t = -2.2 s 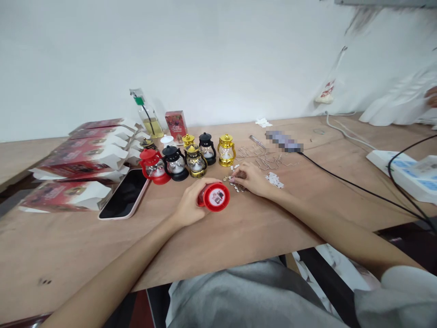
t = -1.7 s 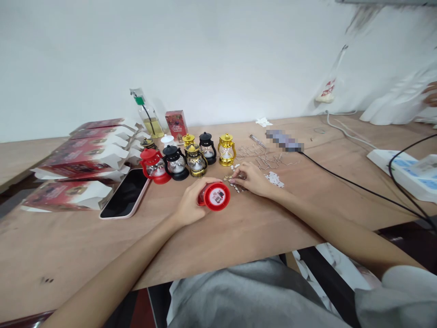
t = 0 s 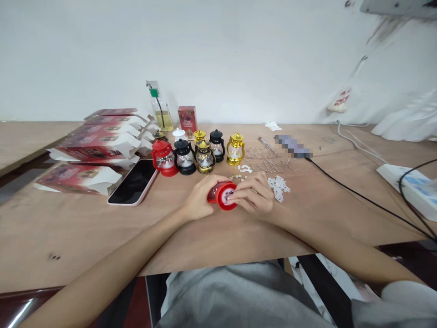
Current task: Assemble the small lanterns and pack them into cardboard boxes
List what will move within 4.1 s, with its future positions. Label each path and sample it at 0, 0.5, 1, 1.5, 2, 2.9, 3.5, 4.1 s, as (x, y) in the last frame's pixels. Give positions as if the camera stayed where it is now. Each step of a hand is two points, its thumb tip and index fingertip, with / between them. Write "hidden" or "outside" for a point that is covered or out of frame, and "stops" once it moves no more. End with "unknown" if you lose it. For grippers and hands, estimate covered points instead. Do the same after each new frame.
silver button battery: hidden hidden hidden (234, 177) (239, 169) (228, 195) (227, 193) (228, 192)
right hand: (230, 198)/(229, 199) (234, 197)/(232, 202) (245, 169)/(245, 172) (236, 175)/(239, 176) (241, 171)/(243, 172) (233, 195)/(231, 197) (229, 197)/(230, 195) (231, 196)/(232, 188)

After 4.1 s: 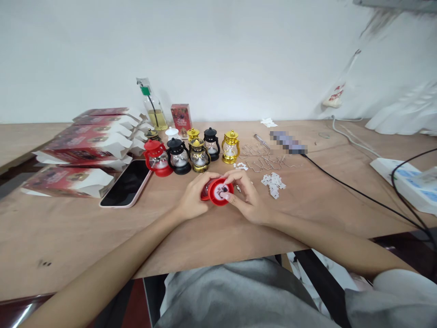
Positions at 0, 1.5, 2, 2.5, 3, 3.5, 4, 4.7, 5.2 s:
small red lantern: (216, 191) (214, 187) (214, 186) (208, 178) (208, 178) (209, 179) (217, 186) (219, 190) (219, 189)
white plastic battery cover: hidden hidden hidden hidden (275, 176) (256, 164) (226, 180) (227, 189) (228, 188)
left hand: (214, 198)/(221, 180) (216, 195)/(219, 179) (214, 195)/(217, 177) (221, 190)/(212, 174) (222, 190)/(214, 174) (222, 189)/(215, 174) (221, 197)/(218, 178) (223, 203)/(219, 183) (226, 205)/(219, 184)
right hand: (226, 195)/(226, 186) (222, 235)/(222, 224) unknown

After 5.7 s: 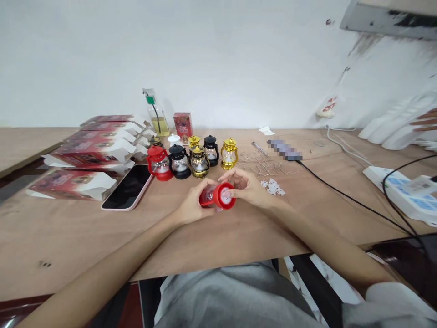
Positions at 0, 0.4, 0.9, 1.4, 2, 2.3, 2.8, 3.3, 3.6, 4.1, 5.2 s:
small red lantern: (218, 196) (218, 197) (217, 191) (217, 190) (214, 186) (215, 186) (211, 181) (212, 181) (213, 182) (213, 182) (210, 187)
small white pull tab: hidden hidden hidden hidden hidden hidden hidden hidden (241, 170) (240, 164) (225, 191)
left hand: (223, 210)/(219, 189) (223, 211)/(221, 190) (224, 205)/(217, 188) (224, 207)/(217, 188) (222, 199)/(213, 182) (222, 199)/(214, 184) (219, 192)/(209, 178) (220, 193)/(210, 180) (220, 194)/(211, 180) (220, 196)/(210, 177) (211, 193)/(209, 175)
right hand: (224, 198)/(222, 182) (226, 203)/(226, 189) (228, 184)/(226, 180) (229, 184)/(228, 182) (222, 196)/(230, 179) (223, 198)/(231, 181) (243, 167)/(246, 167) (244, 170)/(244, 170) (240, 170)/(244, 171) (241, 166)/(243, 168) (223, 192)/(230, 181)

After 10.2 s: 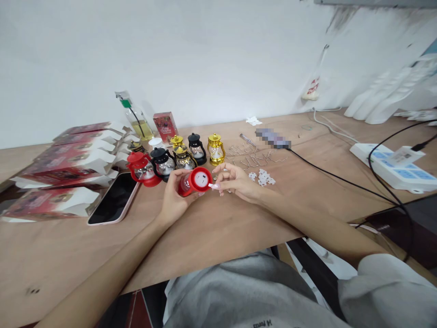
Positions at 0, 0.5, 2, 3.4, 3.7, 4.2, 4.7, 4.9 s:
small red lantern: (195, 181) (199, 186) (199, 189) stops
small white pull tab: (212, 186) (211, 191) (213, 195) (211, 191) stops
left hand: (205, 192)/(190, 174) (208, 198)/(192, 177) (199, 192)/(196, 180) (208, 197)/(195, 177) (209, 197)/(196, 178) (211, 199)/(197, 180) (210, 197)/(196, 179) (208, 196)/(200, 178)
right hand: (212, 188)/(214, 173) (211, 193)/(212, 177) stops

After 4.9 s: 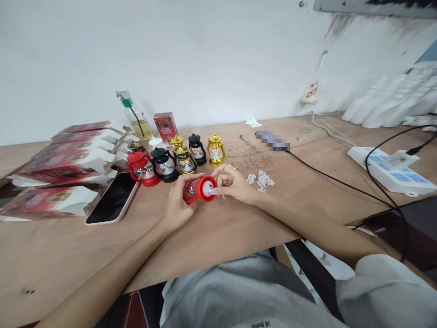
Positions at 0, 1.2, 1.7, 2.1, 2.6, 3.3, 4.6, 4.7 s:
thin metal wire handle: hidden hidden hidden (250, 157) (259, 145) (261, 148) stops
left hand: (207, 197)/(200, 179) (197, 192)/(198, 177) (199, 193)/(200, 179) stops
right hand: (211, 196)/(214, 178) (231, 157)/(234, 157) unknown

